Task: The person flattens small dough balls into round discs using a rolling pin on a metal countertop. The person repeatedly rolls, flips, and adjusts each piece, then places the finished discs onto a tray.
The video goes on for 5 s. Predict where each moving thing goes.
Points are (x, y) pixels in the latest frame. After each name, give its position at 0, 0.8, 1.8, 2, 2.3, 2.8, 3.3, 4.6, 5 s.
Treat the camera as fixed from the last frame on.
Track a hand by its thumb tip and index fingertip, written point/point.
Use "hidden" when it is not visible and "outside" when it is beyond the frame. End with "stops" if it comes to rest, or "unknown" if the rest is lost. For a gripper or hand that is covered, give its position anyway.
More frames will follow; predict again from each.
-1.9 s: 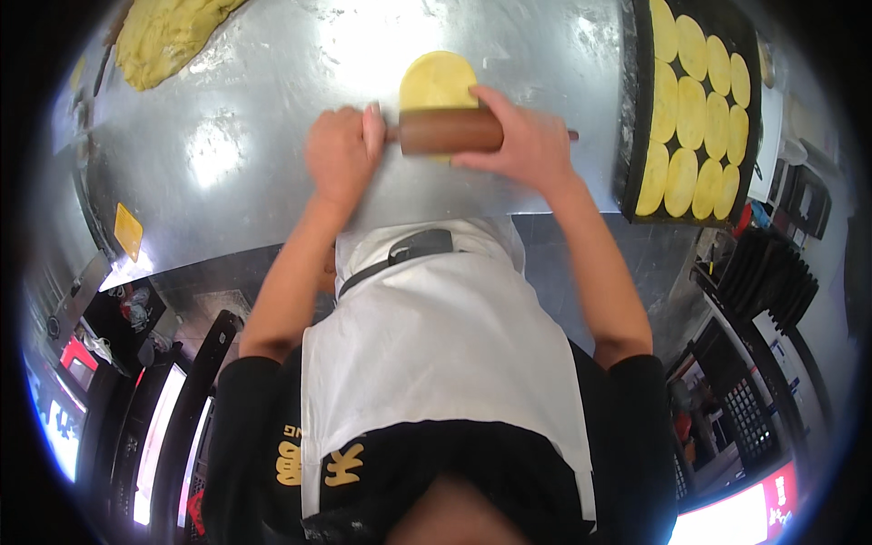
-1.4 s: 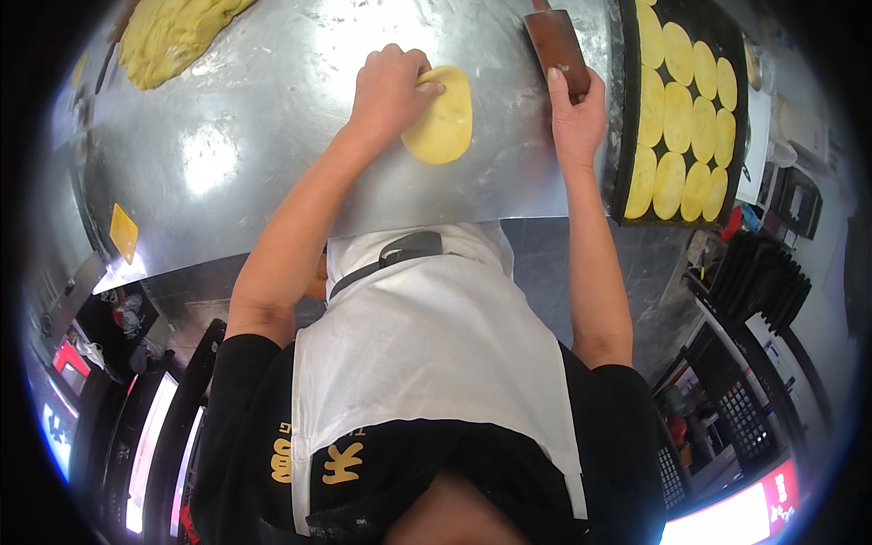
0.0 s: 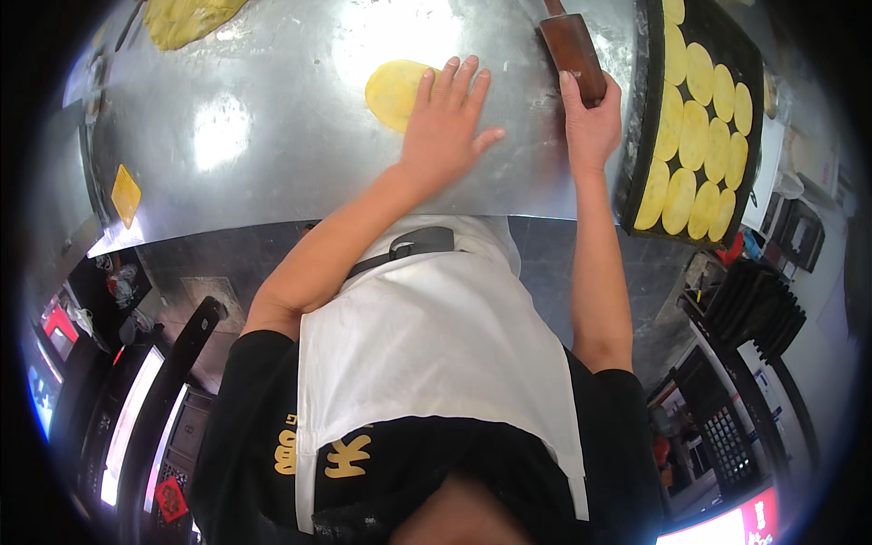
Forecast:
wooden rolling pin: (574, 59) (446, 95) (478, 45) (562, 48) (557, 51) (518, 78) (556, 77) (451, 81) (444, 107)
yellow dough disc: (411, 97) (417, 101) (417, 101) (425, 100) (444, 81) stops
left hand: (491, 120)/(487, 72) (368, 52)/(350, 84) (354, 45)/(338, 39) (403, 85)/(385, 70) (440, 112)/(433, 89) (388, 73)/(368, 43) (445, 44)/(443, 20) (379, 59)/(360, 85) (373, 70)/(353, 95)
right hand: (560, 77)/(592, 74) (465, 95)/(487, 65) (526, 32)/(522, 37) (589, 66)/(572, 74) (589, 70)/(573, 73) (507, 103)/(524, 95) (542, 100)/(581, 89) (459, 106)/(477, 50) (451, 121)/(471, 65)

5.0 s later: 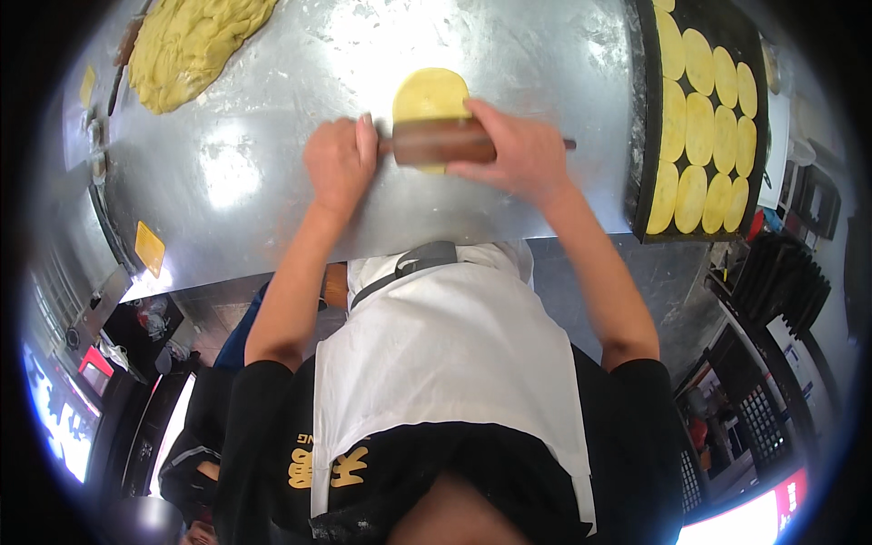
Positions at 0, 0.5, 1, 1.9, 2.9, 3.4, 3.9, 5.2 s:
wooden rolling pin: (444, 142) (549, 22) stops
yellow dough disc: (432, 114) (438, 120) (435, 123) (435, 122) (428, 126) (444, 134) (606, 104) (682, 1)
left hand: (369, 111)/(354, 137) (420, 87)/(401, 77) (410, 85)/(394, 87) (425, 167)/(428, 124) (394, 89)/(388, 56) (441, 109)/(430, 98) (612, 75)/(599, 57) outside
right hand: (452, 156)/(464, 94) (551, 48)/(573, 42) (451, 68)/(443, 69) (468, 119)/(484, 101) (525, 80)/(505, 75) (531, 149)/(523, 140) (584, 123)/(572, 99) (681, 14)/(694, 28)

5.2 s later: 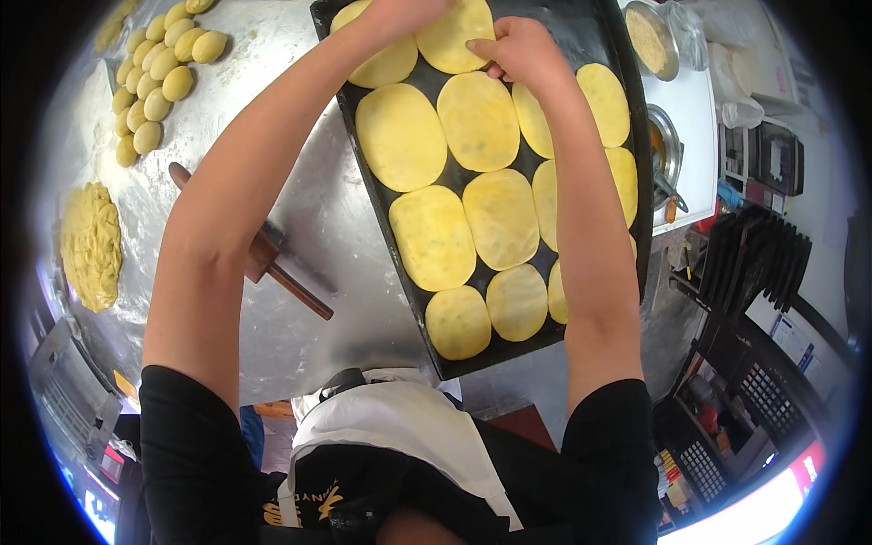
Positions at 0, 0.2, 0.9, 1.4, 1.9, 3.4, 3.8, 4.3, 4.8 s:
wooden rolling pin: (249, 245) (249, 245) (249, 245) (249, 245) (249, 245) (309, 255) (315, 249) (303, 238) (293, 241)
yellow dough disc: (454, 30) (458, 30) (458, 30) (437, 24) (435, 16) (448, 29) stops
small yellow dough piece: (208, 48) (208, 48) (208, 48) (208, 48) (216, 42) (208, 227) (206, 229) (205, 219) (232, 289)
left hand: outside (424, 18)/outside (454, 69)/(450, 6) (390, 77)/(383, 30) (212, 72)/(207, 28) (149, 131)/(123, 122) (180, 232)/(148, 214) (200, 238)/(186, 244) (237, 301)/(212, 310)
right hand: (473, 45)/(498, 54) (499, 42)/(515, 42) outside (418, 35)/outside (422, 37)/outside (355, 257)/(349, 230) (360, 255)/(359, 229) (349, 248)/(346, 220) (342, 245)/(335, 222)

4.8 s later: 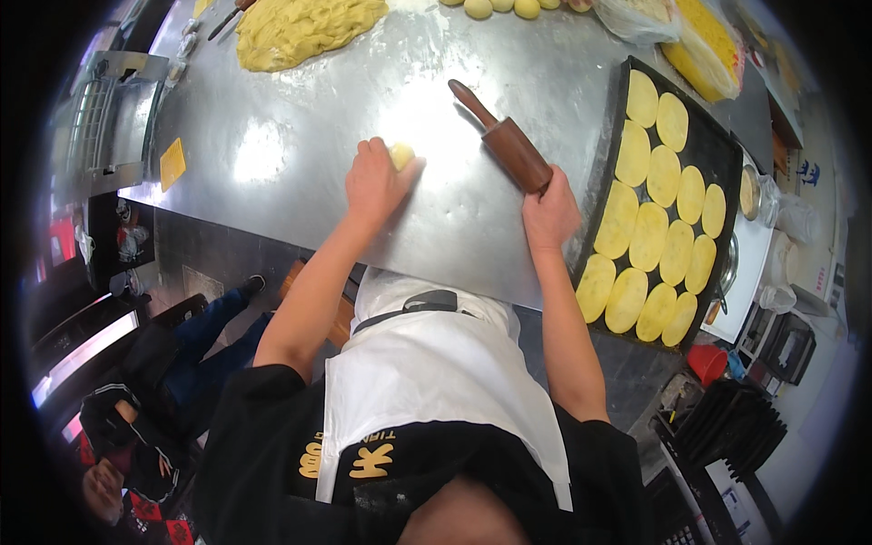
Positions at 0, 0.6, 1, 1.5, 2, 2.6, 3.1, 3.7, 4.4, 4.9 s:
wooden rolling pin: (518, 157) (491, 163) (487, 166) (422, 192) (420, 172) (540, 185) (537, 169) (507, 160) (503, 166) (422, 145)
small yellow dough piece: (399, 158) (396, 177) (398, 180) (401, 184) (404, 188) (402, 108) (434, 54) (425, 170) stops
left hand: (419, 163)/(382, 154) (415, 180)/(377, 177) (440, 182)/(405, 142) (350, 166)/(343, 159) (373, 138)/(359, 156) (414, 117)/(404, 101) (458, 99)/(455, 70) (444, 173)/(420, 132) (437, 174)/(424, 139) (377, 121)/(364, 140)
right hand: (538, 188)/(550, 168) (510, 199)/(527, 163) (486, 195)/(519, 170) (436, 220)/(447, 174) (429, 161)/(448, 150) (537, 200)/(566, 199) (531, 189)/(563, 188) (498, 184)/(537, 170) (498, 197)/(537, 175) (448, 126)/(458, 123)

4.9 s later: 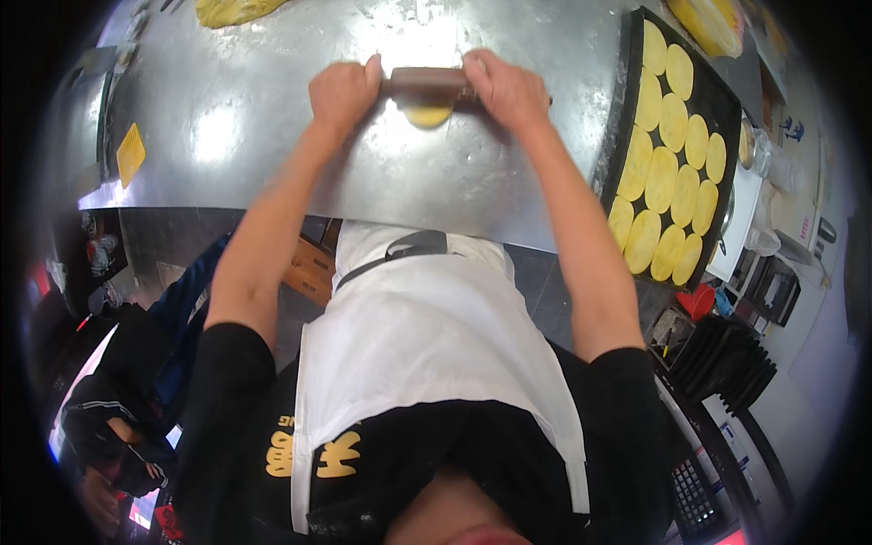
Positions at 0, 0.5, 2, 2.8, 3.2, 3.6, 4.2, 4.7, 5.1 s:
wooden rolling pin: (429, 86) (434, 92) (528, 104) (440, 155) (428, 116) (433, 133) (554, 114) (541, 114) (539, 116)
small yellow dough piece: (428, 109) (428, 109) (419, 121) (430, 121) (430, 121) (430, 121) (436, 136) (454, 135) (455, 130)
left hand: (374, 62)/(357, 85) (382, 64)/(364, 85) (434, 168)/(435, 135) (358, 119)/(346, 112) (375, 96)/(361, 115) (381, 103)/(364, 126) (437, 122)/(424, 101) (432, 179)/(453, 145) (443, 172)/(460, 143)
right hand: (464, 63)/(469, 62) (460, 85)/(474, 78) (535, 125)/(555, 114) (469, 174)/(479, 131) (458, 96)/(473, 89) (447, 133)/(470, 106) (572, 130)/(569, 128) (560, 131)/(566, 128) (559, 132)/(562, 130)

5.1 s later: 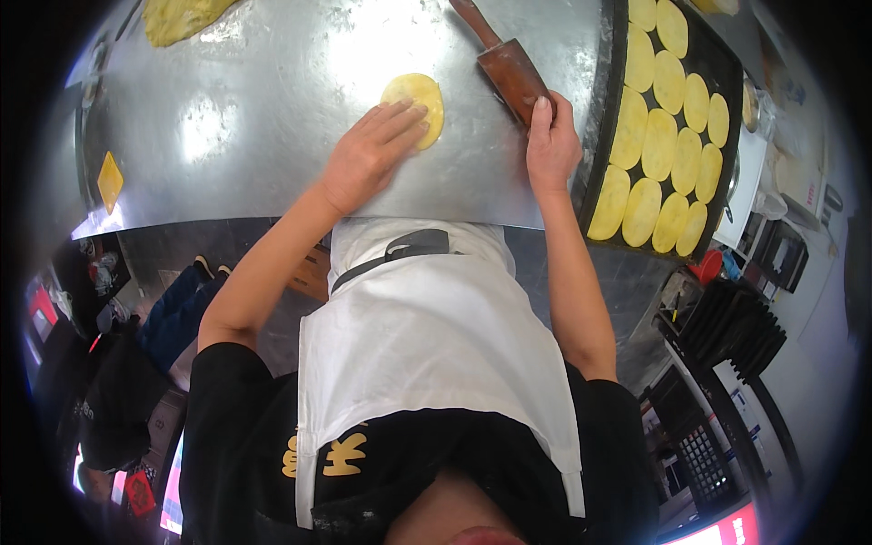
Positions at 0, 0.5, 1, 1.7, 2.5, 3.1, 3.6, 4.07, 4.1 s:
wooden rolling pin: (516, 82) (511, 79) (410, 63) (433, 158) (508, 98) (421, 150) (433, 145) (523, 76) (515, 75)
small yellow dough piece: (411, 112) (410, 107) (407, 100) (407, 100) (409, 142) (415, 123) (415, 123) (424, 133) (419, 132)
left hand: (414, 155)/(428, 121) (479, 111)/(433, 50) (352, 50)/(335, 83) (372, 140)/(361, 163) (373, 126)/(355, 109) (353, 124)/(341, 149) (371, 124)/(354, 144) (396, 129)/(379, 117) (392, 128)/(375, 118)
right hand: (539, 98)/(544, 95) (536, 90)/(539, 88) (425, 53)/(445, 33) (437, 160)/(454, 117) (493, 125)/(532, 109) (432, 158)/(452, 118) (463, 119)/(474, 104) (539, 92)/(547, 94) (534, 91)/(541, 92)

